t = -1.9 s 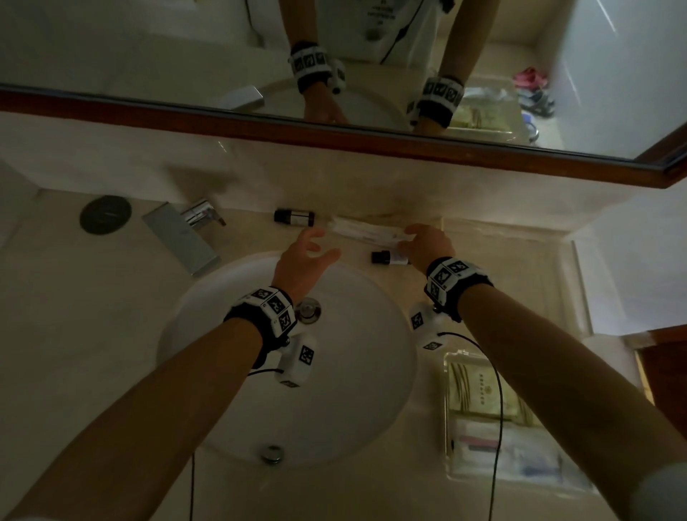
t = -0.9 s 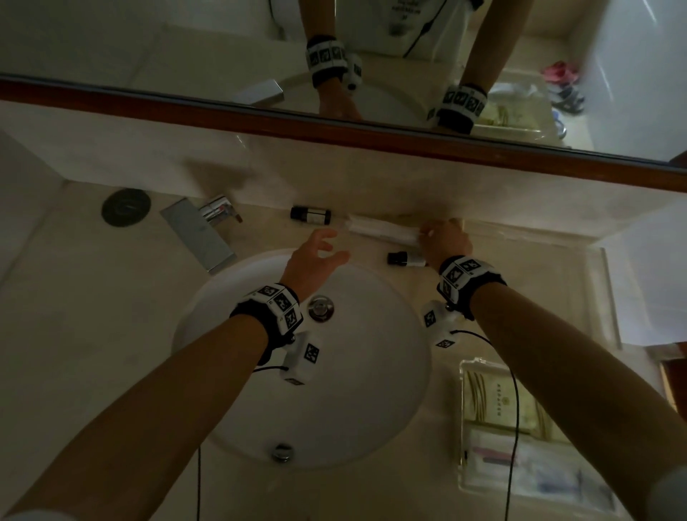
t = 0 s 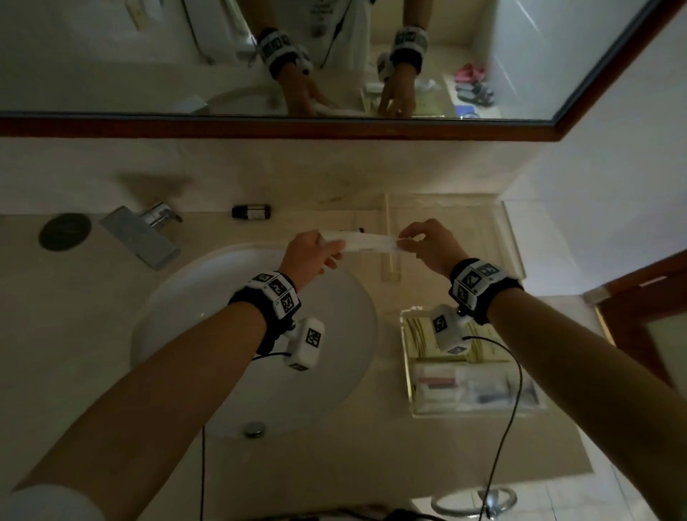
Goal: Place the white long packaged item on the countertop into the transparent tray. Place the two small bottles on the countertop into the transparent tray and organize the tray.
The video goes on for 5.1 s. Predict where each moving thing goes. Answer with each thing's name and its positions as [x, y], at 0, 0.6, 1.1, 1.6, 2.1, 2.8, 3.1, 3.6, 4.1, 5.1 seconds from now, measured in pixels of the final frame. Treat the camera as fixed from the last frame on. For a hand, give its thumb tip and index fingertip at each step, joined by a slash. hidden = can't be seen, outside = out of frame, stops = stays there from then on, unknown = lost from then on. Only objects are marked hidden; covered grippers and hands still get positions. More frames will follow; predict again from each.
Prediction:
long white packaged item: [363, 242] [435, 290] [472, 325] [469, 354] [467, 359] stops
small dark bottle with white label: [346, 236] [346, 236] [346, 236] [346, 236] [346, 236] [346, 236] [346, 236] [346, 236] [344, 237] [292, 245]
left hand: [343, 241]/[335, 248] [422, 290]/[417, 294] [448, 319]/[438, 325] [449, 351]/[446, 340] [442, 351]/[444, 352] [428, 307]/[422, 280] [375, 277]/[366, 250] [309, 245]/[294, 227] [276, 243]/[262, 231] [278, 240]/[276, 232]
right hand: [395, 241]/[398, 242] [469, 306]/[457, 290] [502, 331]/[497, 329] [511, 360]/[501, 356] [507, 362]/[500, 354] [468, 317]/[469, 293] [421, 283]/[425, 257] [351, 250]/[358, 226] [342, 244]/[343, 223] [294, 251]/[294, 241]

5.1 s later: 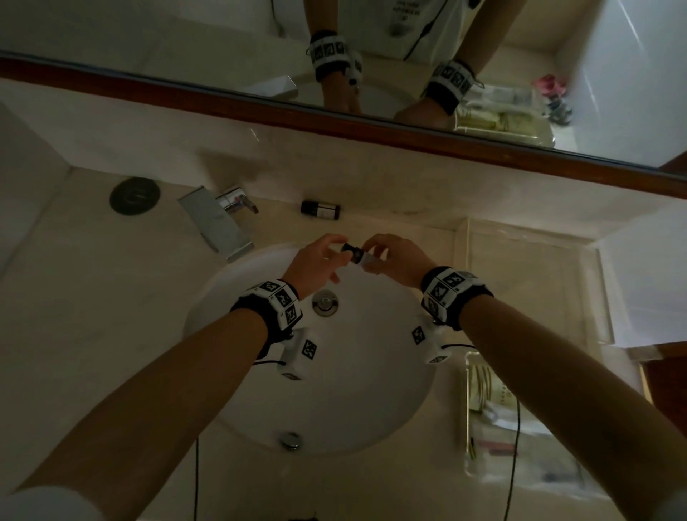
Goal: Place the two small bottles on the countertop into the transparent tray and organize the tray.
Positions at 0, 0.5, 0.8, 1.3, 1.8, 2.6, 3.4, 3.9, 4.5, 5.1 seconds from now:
small dark bottle with white label: [360, 256] [335, 265] [317, 269] [304, 268] [313, 275] [477, 347] [626, 459] [636, 466] outside outside
small amber bottle with black cap: [321, 209] [321, 209] [321, 209] [320, 213] [334, 228] [497, 295] [620, 418] [612, 429] [641, 444] [681, 464]
left hand: [351, 250]/[347, 240] [324, 261]/[322, 260] [307, 264]/[305, 265] [299, 263]/[295, 265] [308, 268]/[303, 270] [440, 313]/[433, 309] [523, 373]/[521, 371] [517, 377]/[515, 373] [547, 396]/[550, 391] [560, 403]/[562, 389]
right hand: [363, 264]/[363, 252] [348, 246]/[350, 236] [333, 231]/[333, 204] [330, 218]/[329, 214] [341, 235]/[354, 242] [502, 303]/[502, 298] [606, 408]/[599, 399] [593, 408]/[583, 395] [588, 415]/[579, 388] [602, 416]/[590, 406]

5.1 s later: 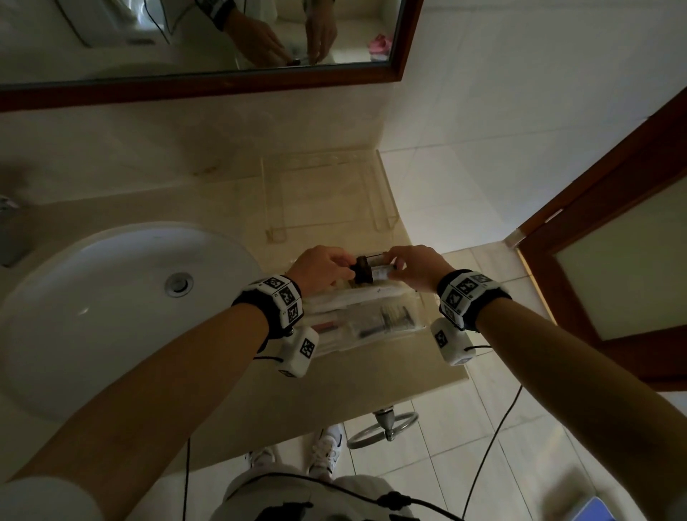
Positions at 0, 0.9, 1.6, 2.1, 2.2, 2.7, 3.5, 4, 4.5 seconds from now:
small dark bottle with white label: [372, 275] [376, 281] [359, 233] stops
transparent toiletry tray: [356, 304] [356, 304] [355, 299] [354, 297] [351, 293] [342, 277] [342, 277] [340, 265] [338, 260]
left hand: [352, 272]/[356, 262] [343, 295]/[348, 272] [298, 279]/[278, 245] [282, 284]/[276, 292] [279, 279]/[276, 286] [277, 268]/[275, 276] [277, 280]/[272, 290] [272, 264]/[268, 274] [282, 248]/[275, 269]
right hand: [391, 271]/[385, 268] [380, 288]/[388, 269] [408, 270]/[413, 259] [409, 268]/[412, 268] [407, 263]/[410, 263] [400, 252]/[402, 258] [397, 264]/[404, 271] [397, 251]/[403, 257] [396, 249]/[401, 256]

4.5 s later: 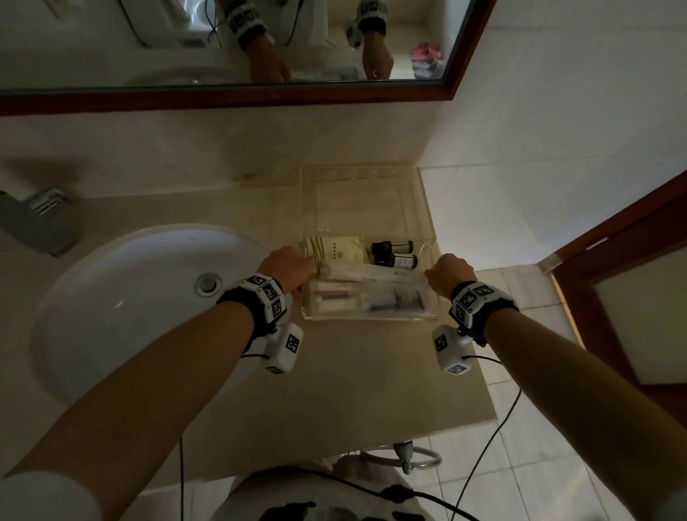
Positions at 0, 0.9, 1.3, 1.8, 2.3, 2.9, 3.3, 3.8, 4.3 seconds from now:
left hand: [313, 262]/[305, 283] [327, 250]/[303, 282] [329, 251]/[301, 273] [329, 248]/[300, 271] [328, 245]/[300, 265] [341, 259]/[337, 247] [354, 281]/[353, 247] [352, 312]/[358, 253] [343, 319]/[354, 256]

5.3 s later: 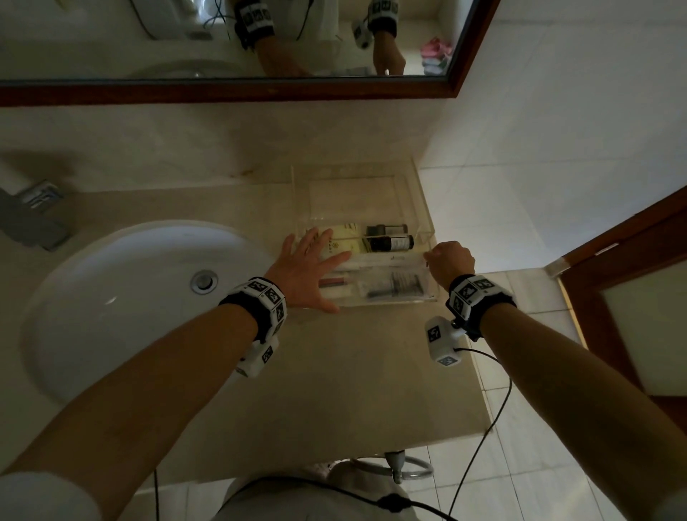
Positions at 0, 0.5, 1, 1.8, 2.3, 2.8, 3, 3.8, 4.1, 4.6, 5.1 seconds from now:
transparent toiletry tray: [366, 263] [365, 261] [365, 258] [364, 256] [363, 252] [362, 248] [362, 247] [361, 244] stops
left hand: [341, 310]/[347, 251] [343, 307]/[346, 249] [343, 302]/[347, 247] [343, 295]/[352, 243] [342, 293]/[348, 236] [341, 290]/[347, 235] [341, 289]/[344, 231] [346, 283]/[337, 231] [344, 279]/[339, 236] [344, 279]/[337, 238] [350, 277]/[340, 246]
right hand: [429, 256]/[431, 267] [399, 240]/[427, 256] [395, 238]/[424, 257] [394, 239]/[428, 253] [392, 236]/[420, 254] [391, 236]/[418, 249] [393, 254]/[434, 235] [394, 282]/[424, 221] [393, 278]/[413, 225] [393, 280]/[406, 238] [386, 275]/[403, 251]

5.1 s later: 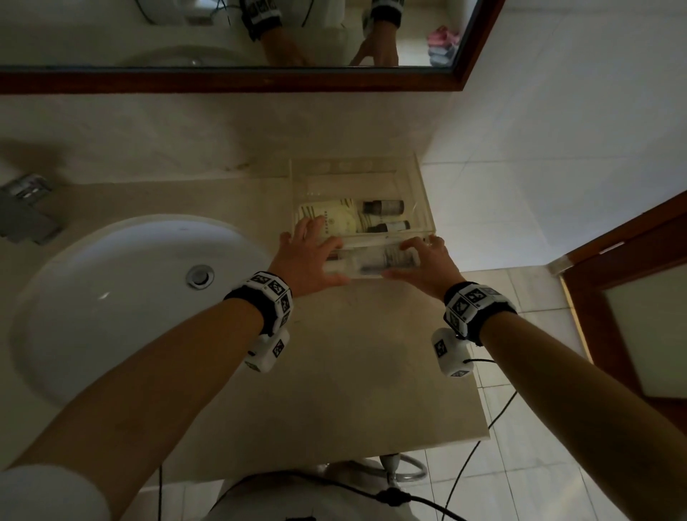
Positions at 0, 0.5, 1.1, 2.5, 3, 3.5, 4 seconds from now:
transparent toiletry tray: [361, 238] [361, 238] [361, 238] [361, 224] [359, 210] stops
left hand: [347, 277]/[337, 244] [345, 267]/[337, 244] [339, 274]/[345, 266] [335, 261]/[337, 218] [335, 245]/[333, 220] stops
right hand: [384, 275]/[402, 250] [385, 267]/[401, 253] [388, 274]/[385, 264] [386, 261]/[390, 214] [384, 244]/[394, 218] [383, 244]/[393, 225] [395, 244]/[400, 206]

